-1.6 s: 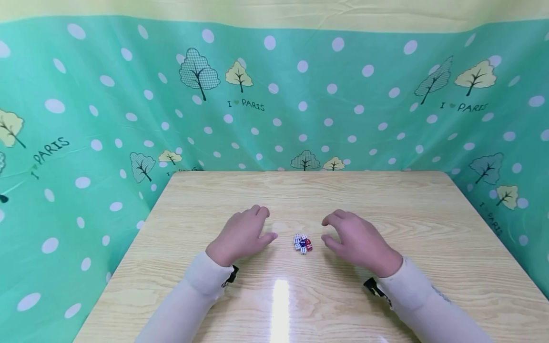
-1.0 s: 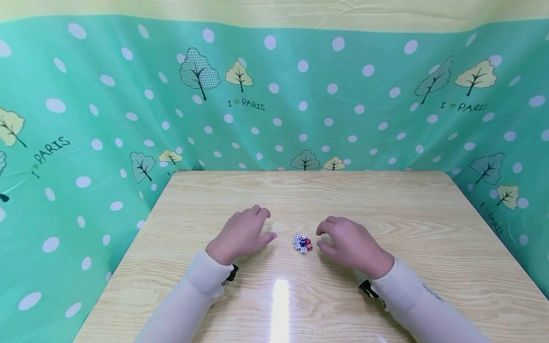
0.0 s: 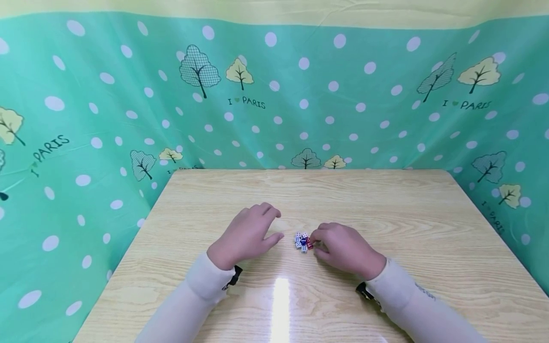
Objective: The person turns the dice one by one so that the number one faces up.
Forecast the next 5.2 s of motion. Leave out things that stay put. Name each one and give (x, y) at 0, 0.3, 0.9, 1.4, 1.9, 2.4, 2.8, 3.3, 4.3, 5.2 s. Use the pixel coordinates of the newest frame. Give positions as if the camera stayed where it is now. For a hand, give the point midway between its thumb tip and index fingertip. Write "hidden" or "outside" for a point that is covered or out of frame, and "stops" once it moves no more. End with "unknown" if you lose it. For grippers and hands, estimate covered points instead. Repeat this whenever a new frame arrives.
small red die: (311, 246) (310, 246) (315, 247) (316, 247) (318, 246) stops
left hand: (277, 227) (272, 224) (264, 220) (262, 222) (263, 223) (268, 225) stops

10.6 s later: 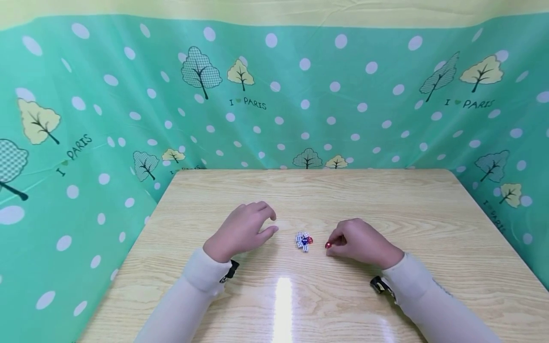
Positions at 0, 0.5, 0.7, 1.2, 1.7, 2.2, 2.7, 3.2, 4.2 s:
small white die: (305, 249) (305, 249) (305, 249) (305, 249) (305, 249) (307, 250) (307, 252) (300, 249) (287, 244)
left hand: (271, 226) (273, 232) (275, 235) (283, 246) (299, 249) (305, 250) (303, 252) (303, 253) (285, 244)

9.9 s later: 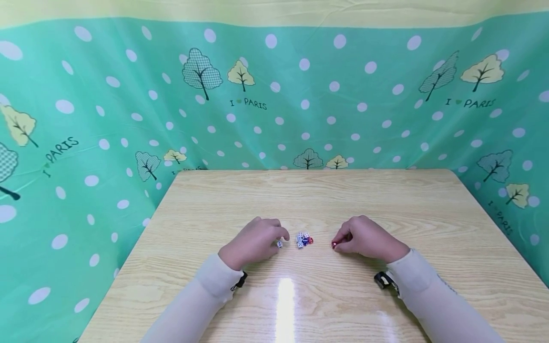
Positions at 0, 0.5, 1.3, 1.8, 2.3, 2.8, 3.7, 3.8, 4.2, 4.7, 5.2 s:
small red die: (335, 245) (334, 245) (334, 245) (334, 245) (334, 245) (334, 243) (338, 212) (338, 210) (340, 205) stops
small white die: (280, 244) (280, 245) (280, 245) (279, 243) (277, 244) (276, 244) (271, 243) (269, 242) stops
left hand: (279, 246) (280, 248) (277, 247) (275, 247) (272, 249) (272, 249) (268, 247) (266, 246) (263, 248) stops

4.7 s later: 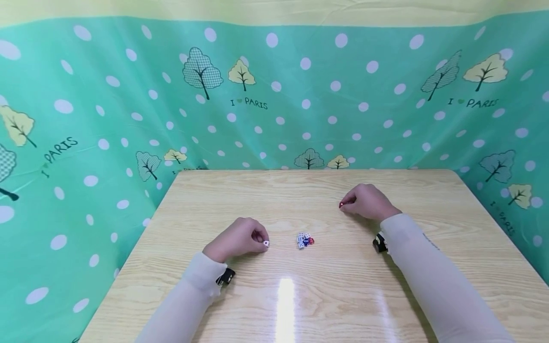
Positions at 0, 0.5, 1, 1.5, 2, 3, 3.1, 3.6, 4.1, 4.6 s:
right hand: (339, 210) (340, 209) (332, 216) (320, 240) (313, 243) (311, 244) (312, 244) (313, 243) stops

